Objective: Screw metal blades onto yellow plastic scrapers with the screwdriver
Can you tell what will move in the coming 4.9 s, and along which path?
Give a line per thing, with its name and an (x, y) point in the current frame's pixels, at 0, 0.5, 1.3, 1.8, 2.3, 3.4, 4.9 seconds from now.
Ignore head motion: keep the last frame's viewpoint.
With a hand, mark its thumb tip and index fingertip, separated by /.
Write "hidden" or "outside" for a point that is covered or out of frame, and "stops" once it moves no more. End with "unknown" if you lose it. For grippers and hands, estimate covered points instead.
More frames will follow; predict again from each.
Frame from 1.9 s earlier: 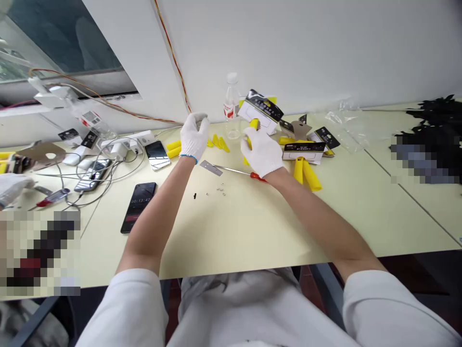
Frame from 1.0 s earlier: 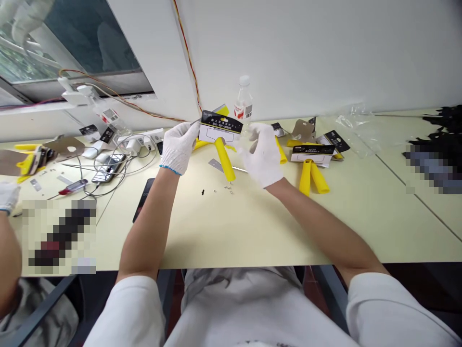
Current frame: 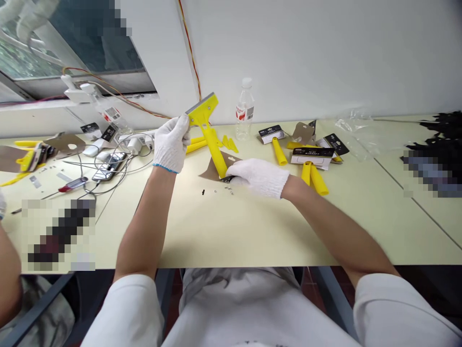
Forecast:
yellow plastic scraper with metal blade: (209, 134) (209, 133) (167, 107) (199, 129) (217, 148) (191, 160) (200, 165)
black and white cardboard sleeve: (220, 168) (219, 178) (270, 149) (300, 132) stops
red-handled screwdriver: (257, 176) (257, 176) (257, 176) (257, 176) (257, 176) (262, 164) (250, 177)
left hand: (193, 111)/(186, 126) (191, 100)/(185, 121) (137, 76)/(145, 93) (175, 93)/(173, 112) (206, 109)/(201, 129) (200, 158)/(198, 148) (206, 167)/(206, 152)
right hand: (232, 179)/(225, 181) (229, 192)/(223, 197) unknown

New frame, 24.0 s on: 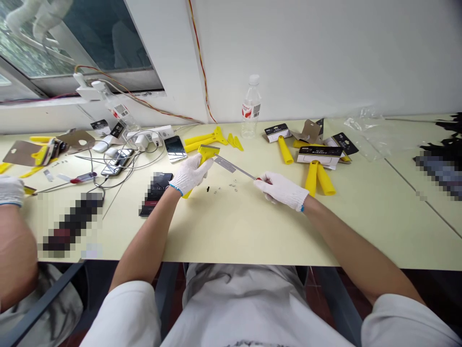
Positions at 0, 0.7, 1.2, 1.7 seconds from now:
red-handled screwdriver: (255, 178) (255, 179) (259, 174) (266, 171)
right hand: (252, 182)/(261, 188) (252, 183)/(262, 187) (258, 180)/(267, 180) (262, 173)/(268, 172)

